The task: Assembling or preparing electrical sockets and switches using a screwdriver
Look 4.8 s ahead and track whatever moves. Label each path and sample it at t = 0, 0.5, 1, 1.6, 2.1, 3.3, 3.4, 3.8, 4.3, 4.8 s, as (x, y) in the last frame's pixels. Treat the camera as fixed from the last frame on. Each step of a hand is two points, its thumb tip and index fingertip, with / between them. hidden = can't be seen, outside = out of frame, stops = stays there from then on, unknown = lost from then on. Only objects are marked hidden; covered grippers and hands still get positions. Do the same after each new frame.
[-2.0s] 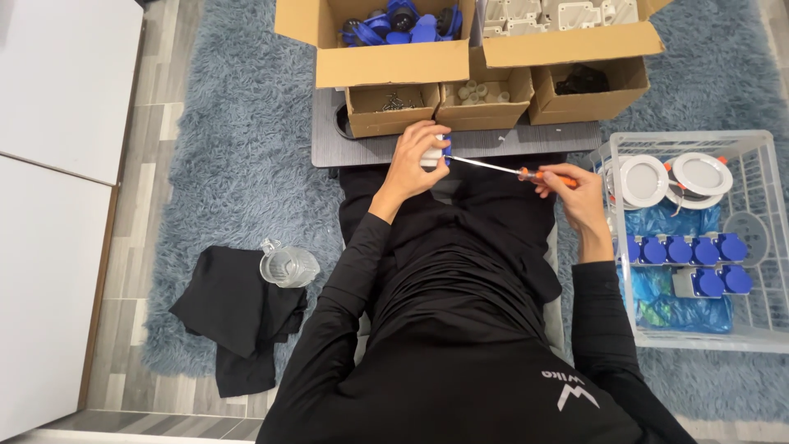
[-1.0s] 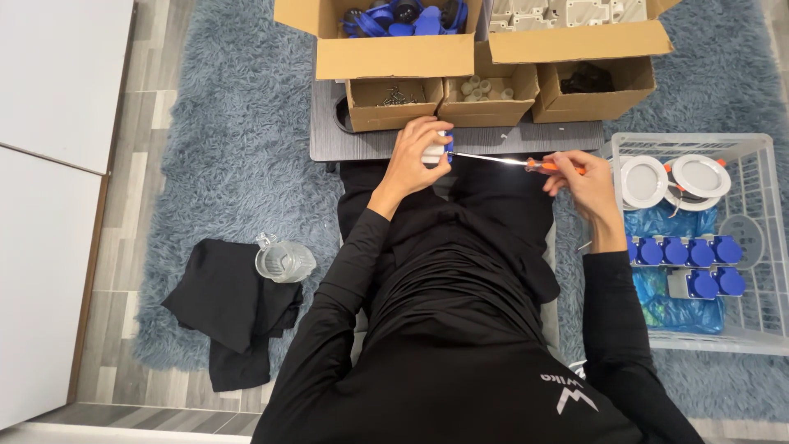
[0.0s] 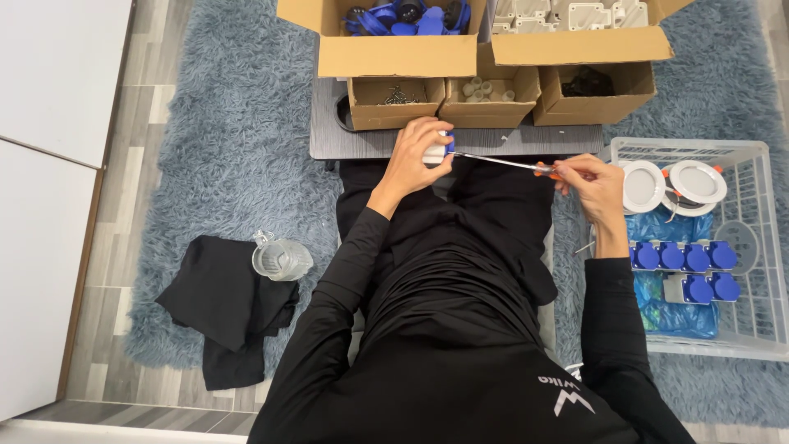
left hand: (454, 157)/(452, 143) (463, 154)/(464, 139) (446, 127)/(440, 125) (426, 116)/(410, 105) (452, 159)/(448, 121) (452, 151)/(449, 146) stops
right hand: (559, 166)/(559, 162) (564, 170)/(563, 165) (578, 168)/(573, 163) (580, 171)/(581, 157) (579, 166)/(574, 151) (577, 160)/(571, 155) (576, 160)/(570, 155) (570, 162)/(558, 157) (547, 173)/(548, 161) (550, 167)/(550, 155)

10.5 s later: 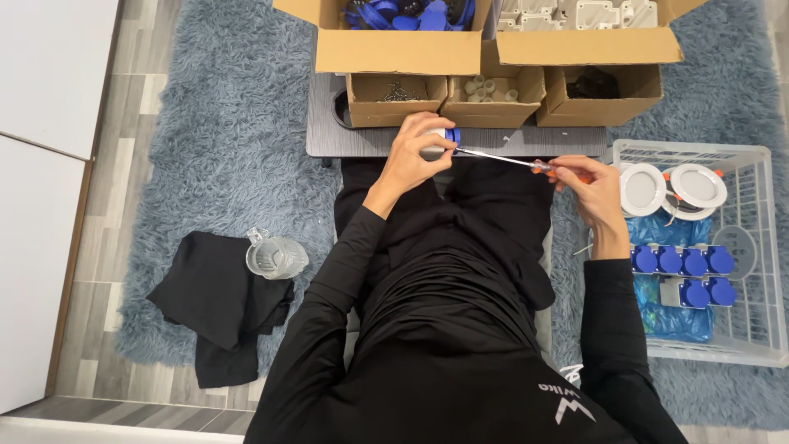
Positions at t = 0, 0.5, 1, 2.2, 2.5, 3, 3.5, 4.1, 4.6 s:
left hand: (451, 151)/(455, 146) (456, 146)/(461, 144) (429, 112)/(433, 112) (451, 159)/(456, 121) (450, 170)/(454, 143) (453, 161)/(453, 150) stops
right hand: (559, 167)/(558, 160) (565, 174)/(566, 165) (574, 173)/(571, 164) (580, 173)/(575, 160) (586, 168)/(578, 161) (579, 168)/(573, 164) (575, 172)/(570, 165) (572, 174)/(568, 167) (566, 177)/(564, 169)

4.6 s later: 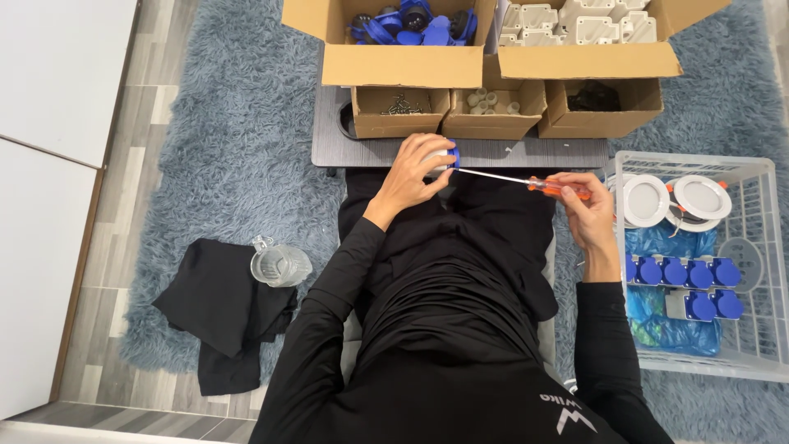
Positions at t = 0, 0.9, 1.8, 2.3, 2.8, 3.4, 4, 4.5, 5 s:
orange-handled screwdriver: (528, 183) (530, 177) (526, 183) (524, 185) (523, 188) (531, 185) (530, 190) (446, 241) (446, 248)
left hand: (454, 168)/(456, 160) (452, 169)/(454, 161) (451, 172)/(456, 164) (447, 173)/(453, 166) (447, 172)/(450, 164) (453, 166)/(456, 157) (440, 148)/(442, 146) (395, 105)/(392, 108) (433, 144)/(429, 138)
right hand: (566, 186)/(564, 177) (570, 183)/(568, 178) (559, 185)/(558, 177) (561, 179)/(554, 170) (557, 178)/(542, 182) (562, 184)/(554, 180) (560, 189)/(549, 184) (470, 237)/(465, 230) (468, 242)/(463, 234)

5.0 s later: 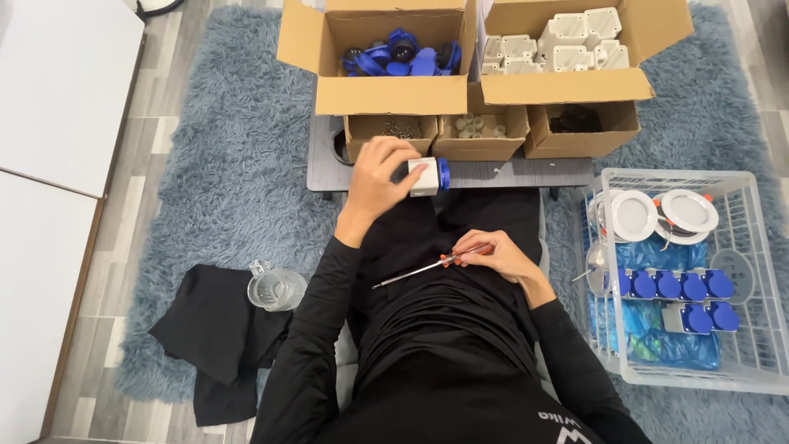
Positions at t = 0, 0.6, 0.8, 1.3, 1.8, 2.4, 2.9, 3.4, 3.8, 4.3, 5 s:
orange-handled screwdriver: (440, 263) (440, 262) (440, 260) (441, 259) (439, 256) (439, 256) (439, 256) (439, 256) (442, 259) (458, 255) (491, 222)
blue socket cover with black insert: (444, 175) (442, 176) (436, 182) (426, 169) (428, 194) (450, 212) (425, 200) (424, 202) (413, 195) (384, 186) (393, 193)
black rubber gasket: hidden hidden hidden hidden hidden (464, 212) (571, 159) hidden hidden hidden hidden
left hand: (423, 163)/(419, 157) (427, 199)/(446, 166) (425, 202)/(443, 170) (431, 191)/(439, 161) (441, 214)/(435, 188) (460, 235)/(453, 209) (440, 217)/(423, 194) (431, 220)/(417, 189) (406, 198)/(408, 177) (363, 179)/(382, 158) (407, 188)/(414, 186)
right hand: (463, 257)/(458, 249) (462, 258)/(458, 248) (463, 258)/(459, 248) (464, 262)/(459, 247) (463, 241)/(461, 227) (467, 194)/(461, 192) (552, 137)/(547, 138) (597, 119)/(596, 109) (471, 259)/(469, 245) (480, 266)/(477, 252) (508, 241)/(512, 225)

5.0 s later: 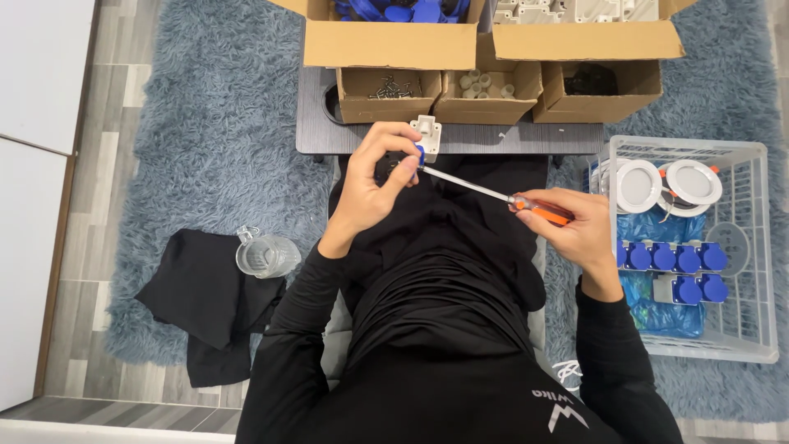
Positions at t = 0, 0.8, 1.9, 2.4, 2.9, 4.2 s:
orange-handled screwdriver: (507, 199) (506, 198) (483, 216) (474, 217) stops
left hand: (413, 155)/(420, 153) (427, 153)/(424, 156) (430, 151)/(411, 171) (415, 145)/(403, 167) (417, 144)/(400, 164) (429, 149)/(407, 162)
right hand: (516, 215)/(522, 199) (515, 210)/(522, 197) (499, 223)/(489, 225) (486, 226)/(479, 222) (481, 225)/(484, 209) (492, 227)/(483, 223)

